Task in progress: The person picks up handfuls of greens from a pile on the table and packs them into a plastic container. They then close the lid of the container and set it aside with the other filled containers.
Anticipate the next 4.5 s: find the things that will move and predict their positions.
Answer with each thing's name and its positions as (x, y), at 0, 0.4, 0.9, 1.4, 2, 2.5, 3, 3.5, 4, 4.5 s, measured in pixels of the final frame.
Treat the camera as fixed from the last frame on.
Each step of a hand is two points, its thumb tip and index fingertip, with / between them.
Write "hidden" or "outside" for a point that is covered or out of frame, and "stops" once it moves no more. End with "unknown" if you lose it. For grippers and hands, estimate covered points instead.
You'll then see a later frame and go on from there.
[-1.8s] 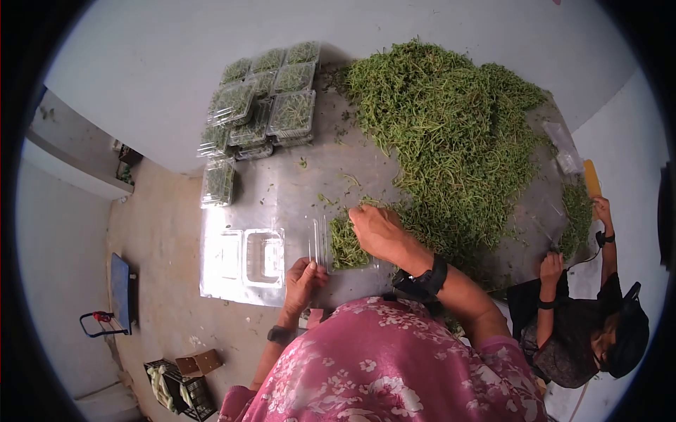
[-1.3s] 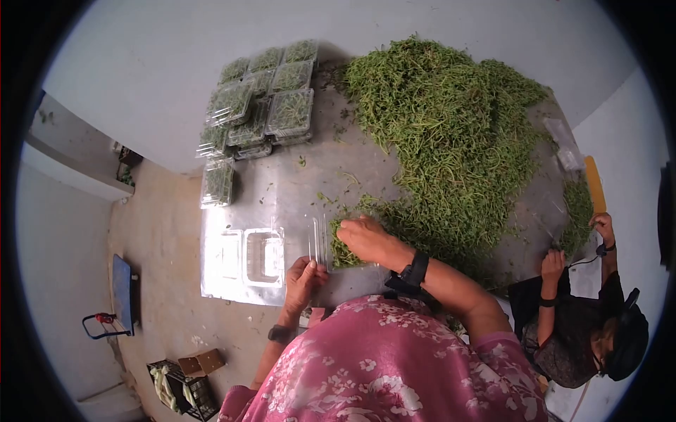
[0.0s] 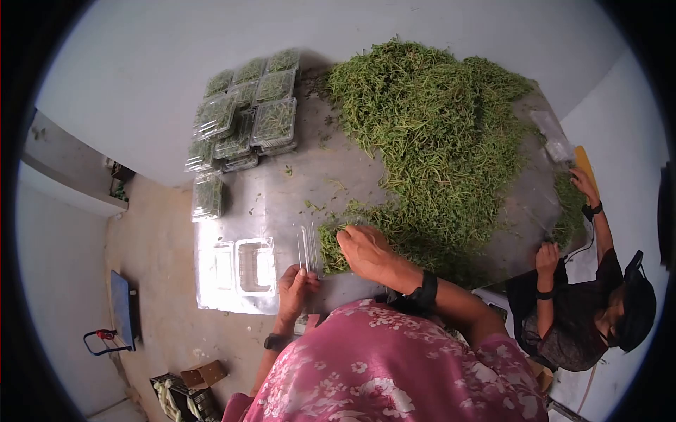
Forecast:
small bunch of greens: hidden hidden hidden (386, 185) (349, 221) (336, 245) hidden hidden hidden hidden
handful of green stems: hidden hidden hidden hidden hidden hidden hidden hidden (432, 169) (409, 174)
right hand: (343, 248)/(347, 243) (364, 209)/(358, 208) (404, 185)/(392, 174) (390, 190)/(392, 182) (350, 229)/(352, 217) (339, 251)/(338, 245) (372, 208)/(378, 195) (398, 196)/(400, 189) (434, 175)/(426, 159) (400, 182)/(419, 187)

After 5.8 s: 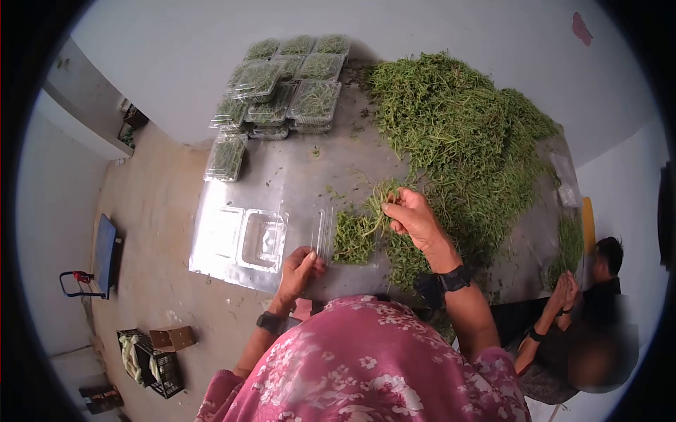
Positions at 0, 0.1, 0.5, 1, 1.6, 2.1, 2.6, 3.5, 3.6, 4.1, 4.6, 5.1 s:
handful of green stems: (378, 207) (362, 219) (355, 227) (352, 232) (353, 236) (354, 237) (354, 237) hidden hidden hidden hidden hidden
right hand: (385, 206)/(385, 204) (367, 222)/(369, 220) (372, 228)/(370, 214) (368, 243)/(366, 244) (361, 258)/(361, 262) (386, 230)/(387, 221) (371, 219)/(369, 217) (357, 235)/(355, 233) (368, 215)/(366, 213) (404, 193)/(407, 188) (445, 193)/(457, 191) (449, 187)/(450, 188)

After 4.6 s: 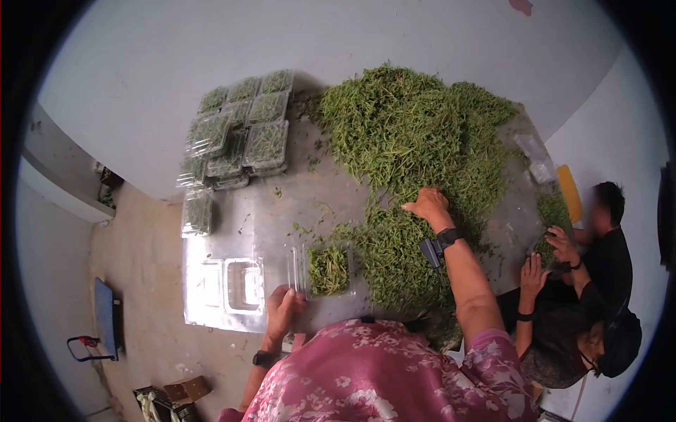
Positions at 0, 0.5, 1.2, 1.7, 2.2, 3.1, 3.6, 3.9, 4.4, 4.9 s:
handful of greens: hidden hidden (395, 215) (385, 207) (324, 270) (319, 266) (317, 269) (320, 266) (326, 269) hidden
right hand: (410, 204)/(422, 200) (410, 199)/(412, 200) (395, 223)/(402, 219) (384, 207)/(394, 208) (324, 267)/(330, 268) (323, 270)/(325, 266) (321, 270)/(322, 271) (324, 282)/(327, 284) (335, 242)/(338, 236) (332, 235)/(334, 229)

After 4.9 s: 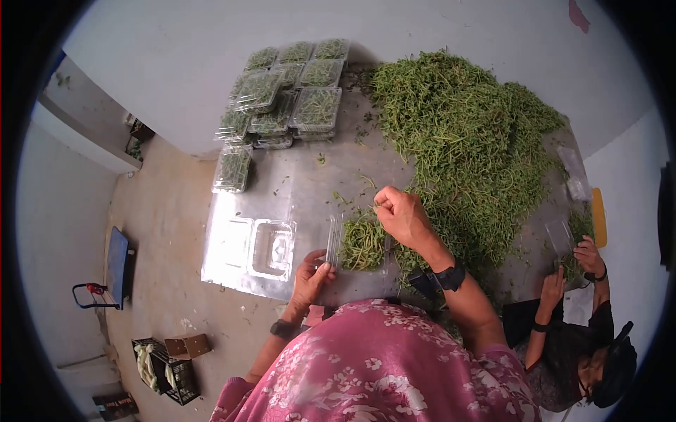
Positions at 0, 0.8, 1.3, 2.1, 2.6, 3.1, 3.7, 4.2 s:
right hand: (378, 209)/(381, 203) (367, 241)/(368, 234) (361, 254)/(363, 250) (353, 251)/(354, 247) (404, 231)/(403, 231) (431, 236)/(428, 233) (437, 214)/(441, 210) (423, 200)/(442, 205)

